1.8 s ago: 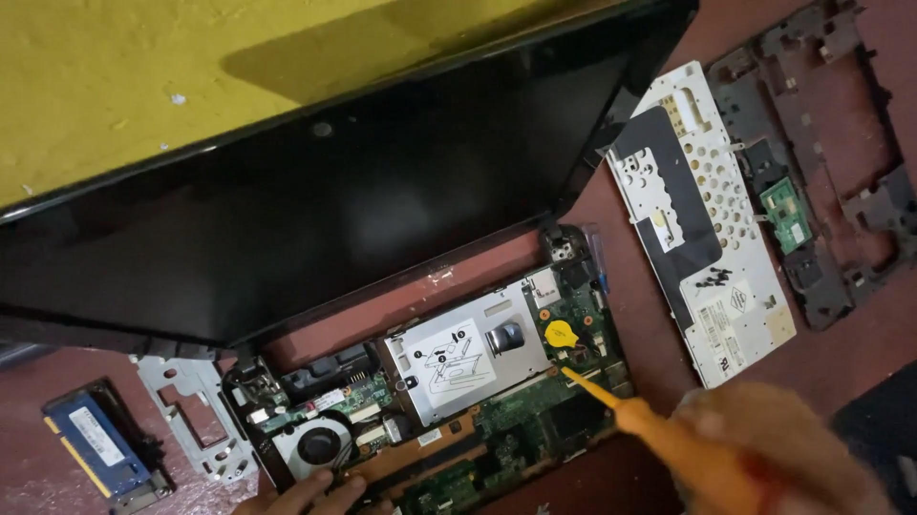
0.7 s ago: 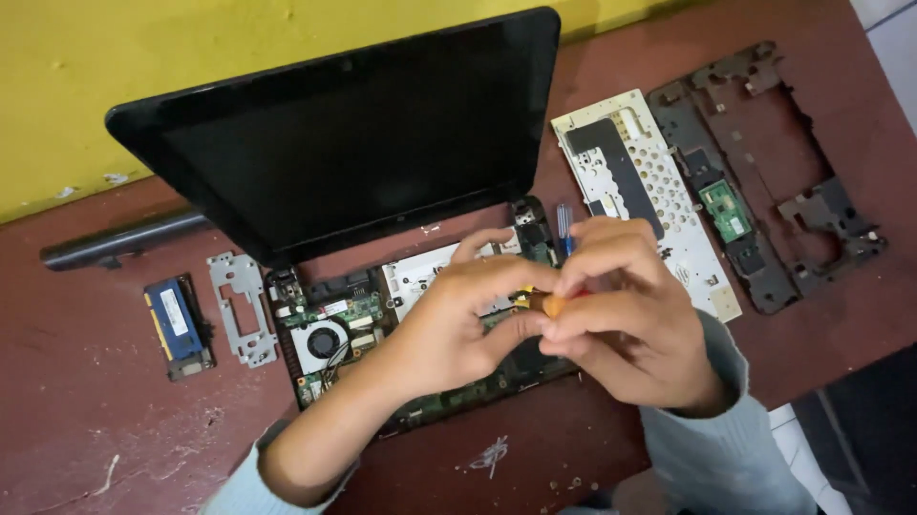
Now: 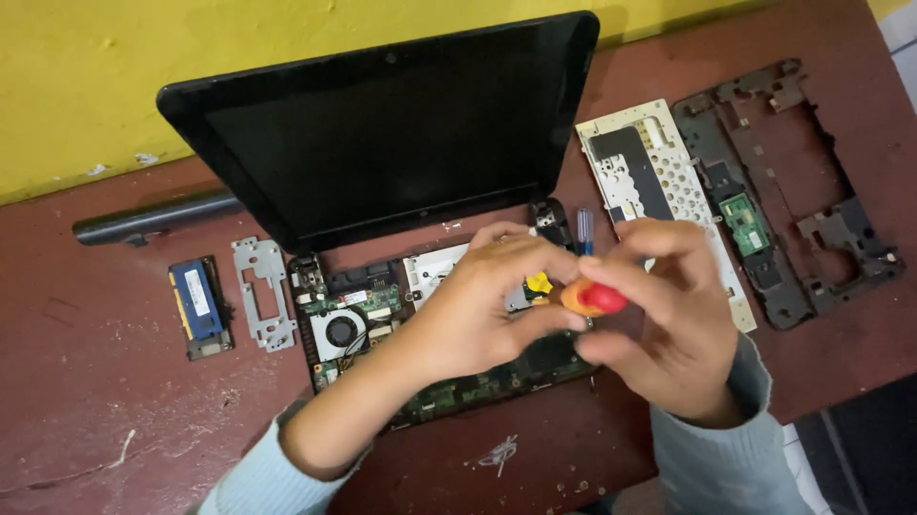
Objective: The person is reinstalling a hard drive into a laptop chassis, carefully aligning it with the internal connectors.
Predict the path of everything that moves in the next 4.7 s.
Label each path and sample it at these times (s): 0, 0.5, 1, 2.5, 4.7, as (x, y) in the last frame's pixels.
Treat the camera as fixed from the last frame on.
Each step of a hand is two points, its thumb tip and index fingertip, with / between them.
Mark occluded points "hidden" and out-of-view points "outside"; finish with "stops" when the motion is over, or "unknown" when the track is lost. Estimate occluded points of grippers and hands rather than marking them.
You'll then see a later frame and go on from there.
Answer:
left hand: (587, 326)/(581, 293) (580, 331)/(556, 291) (582, 341)/(570, 296) (583, 326)/(565, 289) (215, 414)/(203, 410)
right hand: (588, 345)/(594, 266) (597, 312)/(589, 305) (582, 317)/(596, 297) (575, 315)/(585, 296) unknown

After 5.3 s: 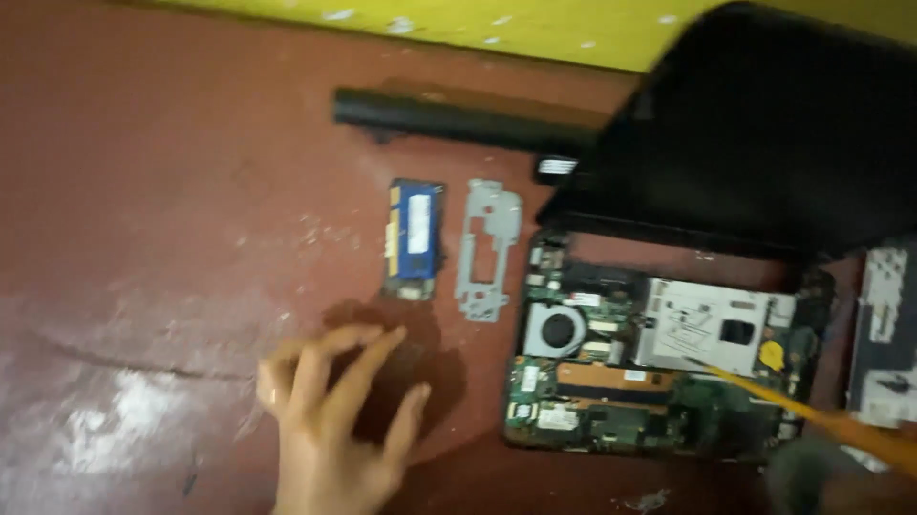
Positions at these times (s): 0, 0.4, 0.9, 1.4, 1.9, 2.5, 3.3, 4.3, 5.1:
orange screwdriver with red cap: (845, 428) (799, 404) (806, 392) outside hidden hidden hidden hidden outside
left hand: (425, 385)/(405, 340) (501, 439)/(514, 424) (491, 446)/(506, 424) (501, 432)/(516, 422) (676, 447)/(707, 411) (775, 428)/(812, 372) (769, 417)/(813, 366) (759, 393)/(787, 372) (726, 431)/(768, 330)
right hand: (877, 437)/(844, 364) (886, 468)/(802, 415) (846, 463)/(777, 407) (739, 391)/(814, 368) (846, 471)/(778, 384) (844, 443)/(871, 399) (862, 452)/(892, 396) (867, 465)/(882, 408) outside

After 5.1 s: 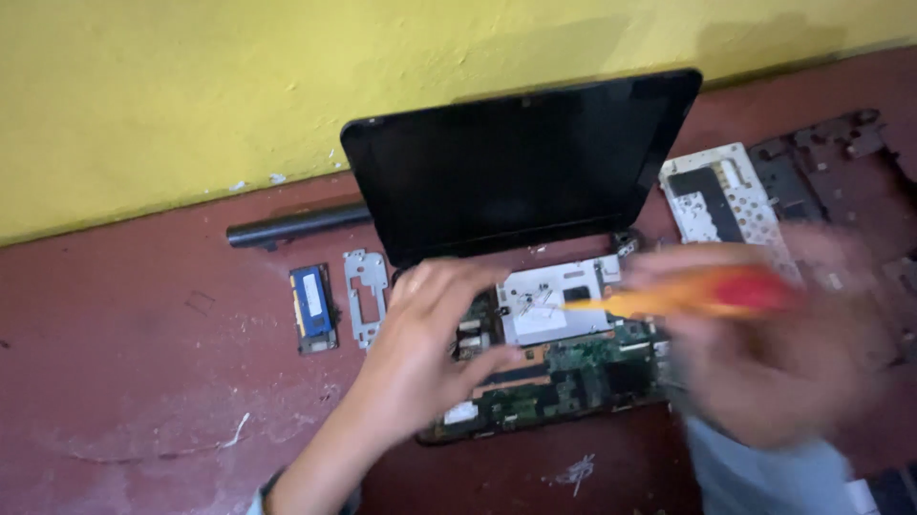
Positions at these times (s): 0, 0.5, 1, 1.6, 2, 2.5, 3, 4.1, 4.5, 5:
orange screwdriver with red cap: (652, 300) (700, 280) (689, 273) (688, 269) (688, 269) (688, 269) (688, 269) (688, 269) (688, 278) (748, 356)
hard drive in metal caddy: (553, 303) (553, 303) (553, 303) (553, 303) (553, 303) (535, 310) (603, 287) (473, 354) (476, 375) (493, 411)
left hand: (522, 360)/(505, 276) (490, 446)/(447, 338) (460, 382)/(460, 351) (483, 416)/(464, 350) (485, 421)/(464, 350) (469, 410)/(462, 337) (500, 458)/(466, 332) (467, 373)/(464, 341) (467, 378)/(472, 352) (467, 411)/(503, 330)
right hand: (662, 301)/(680, 304) (670, 282)/(684, 243) (663, 295)/(677, 254) (633, 299)/(650, 274) (558, 314)/(586, 301) (543, 306)/(553, 320) (637, 283)/(634, 296) (647, 299)/(649, 291) (678, 298)/(693, 266) (840, 352)/(780, 327)

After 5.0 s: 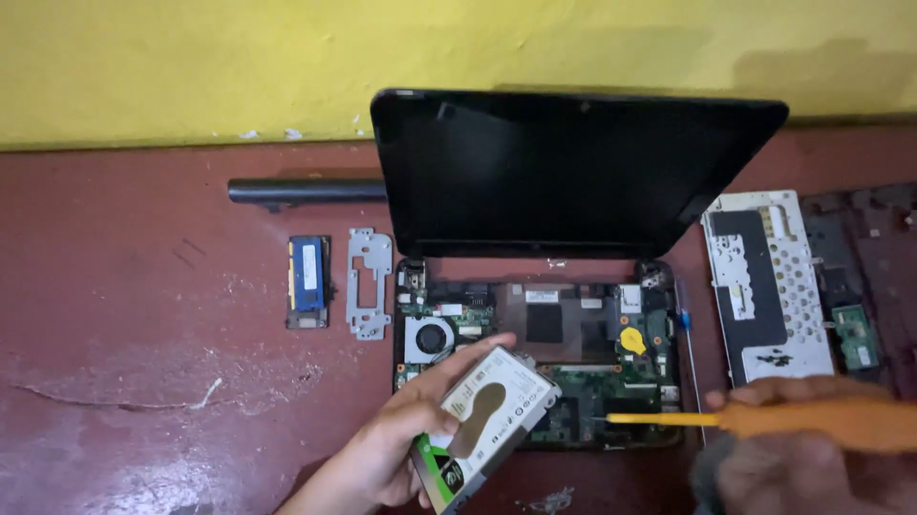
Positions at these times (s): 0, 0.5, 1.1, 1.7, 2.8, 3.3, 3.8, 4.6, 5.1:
orange screwdriver with red cap: (767, 421) (757, 437) (710, 436) (674, 406) (593, 496) (518, 488) (668, 430) (685, 411) (657, 398)
hard drive in metal caddy: (484, 425) (475, 417) (480, 415) (471, 403) (479, 412) (445, 367) (451, 385) (455, 399) (449, 388)
tiny screw: hidden hidden (547, 383) (532, 365) hidden hidden hidden hidden hidden
left hand: (459, 423)/(508, 340) (450, 416)/(490, 324) (454, 419)/(486, 324) (453, 409)/(461, 315) (472, 422)/(470, 325) (440, 373)/(404, 297) (442, 391)/(419, 296) (442, 414)/(433, 301) (435, 404)/(425, 297)
right hand: (865, 436)/(802, 394) (828, 475)/(827, 426) (756, 455)/(778, 422) (775, 430)/(760, 399) (667, 402)/(674, 354) (559, 433)/(576, 434) (664, 425)/(633, 425) (782, 451)/(763, 400) (733, 432)/(730, 395)

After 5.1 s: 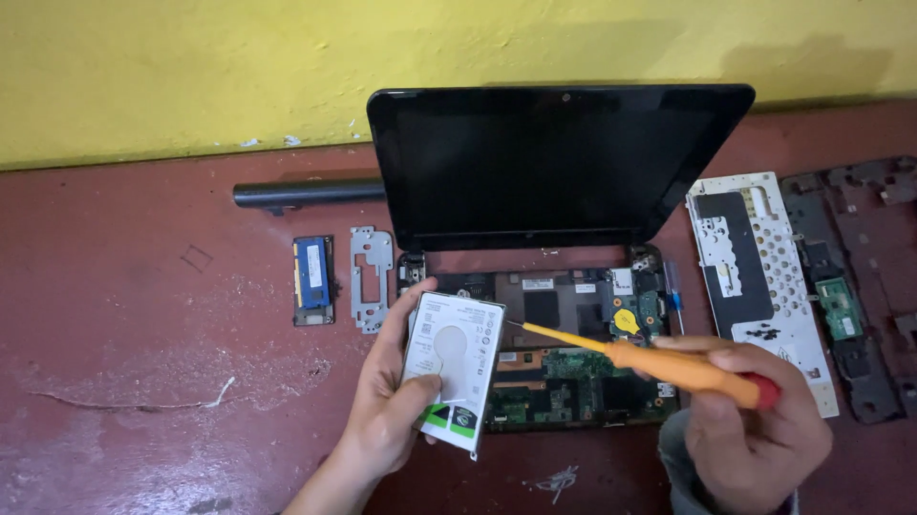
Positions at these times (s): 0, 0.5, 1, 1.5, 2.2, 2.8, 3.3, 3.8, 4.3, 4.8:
orange screwdriver with red cap: (645, 359) (635, 346) (625, 332) (609, 323) (623, 330) (625, 327) (617, 320) (614, 319) (629, 326) (629, 328)
hard drive in metal caddy: (453, 369) (446, 372) (434, 370) (440, 360) (444, 365) (443, 368) (444, 368) (446, 357) (448, 366) (455, 372)
left hand: (441, 381)/(426, 284) (440, 387)/(417, 289) (431, 385)/(407, 285) (433, 373)/(411, 283) (439, 378)/(420, 288) (438, 380)/(418, 289) (440, 378)/(421, 290) (439, 373)/(419, 285) (444, 385)/(425, 292) (451, 384)/(430, 294)
right hand: (716, 388)/(714, 356) (752, 365)/(681, 329) (733, 338)/(693, 290) (676, 297)/(649, 267) (709, 325)/(663, 303) (719, 335)/(665, 284) (687, 306)/(657, 278) (688, 311)/(647, 279) (685, 331)/(682, 308) (716, 314)/(677, 293)

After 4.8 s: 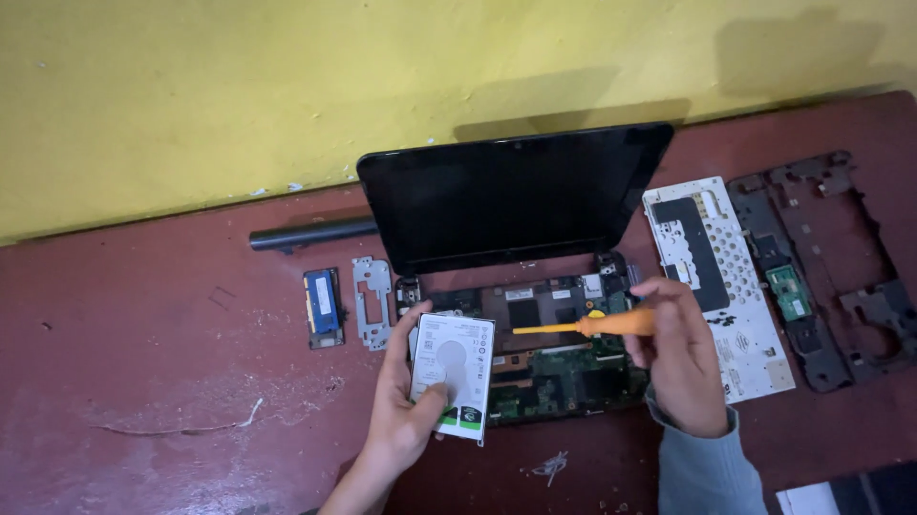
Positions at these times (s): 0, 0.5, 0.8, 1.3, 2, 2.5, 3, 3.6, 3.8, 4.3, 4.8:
orange screwdriver with red cap: (599, 325) (593, 326) (595, 325) (616, 334) (629, 345) (637, 341) (716, 366) (693, 371) (695, 368) (655, 350) (652, 341)
hard drive in metal caddy: (451, 375) (446, 374) (448, 374) (468, 385) (481, 384) (479, 378) (510, 355) stops
tiny screw: hidden hidden hidden hidden (528, 345) (541, 336) (569, 345) (613, 360) (593, 351) (334, 386) (334, 382)
left hand: (450, 386)/(426, 310) (445, 388)/(422, 311) (445, 390)/(423, 311) (465, 399)/(441, 321) (478, 396)/(458, 319) (473, 391)/(453, 313) (507, 365)/(504, 293) (607, 369)/(607, 347) (580, 359)/(584, 354) (327, 395)/(330, 385) (327, 389)/(326, 379)
right hand: (668, 307)/(637, 291) (640, 326)/(638, 297) (643, 327)/(637, 295) (664, 323)/(658, 310) (672, 346)/(684, 329) (685, 345)/(699, 332) (760, 376)/(781, 361) (745, 381)/(759, 364) (740, 381)/(760, 360) (691, 363)/(713, 342) (693, 349)/(702, 327)

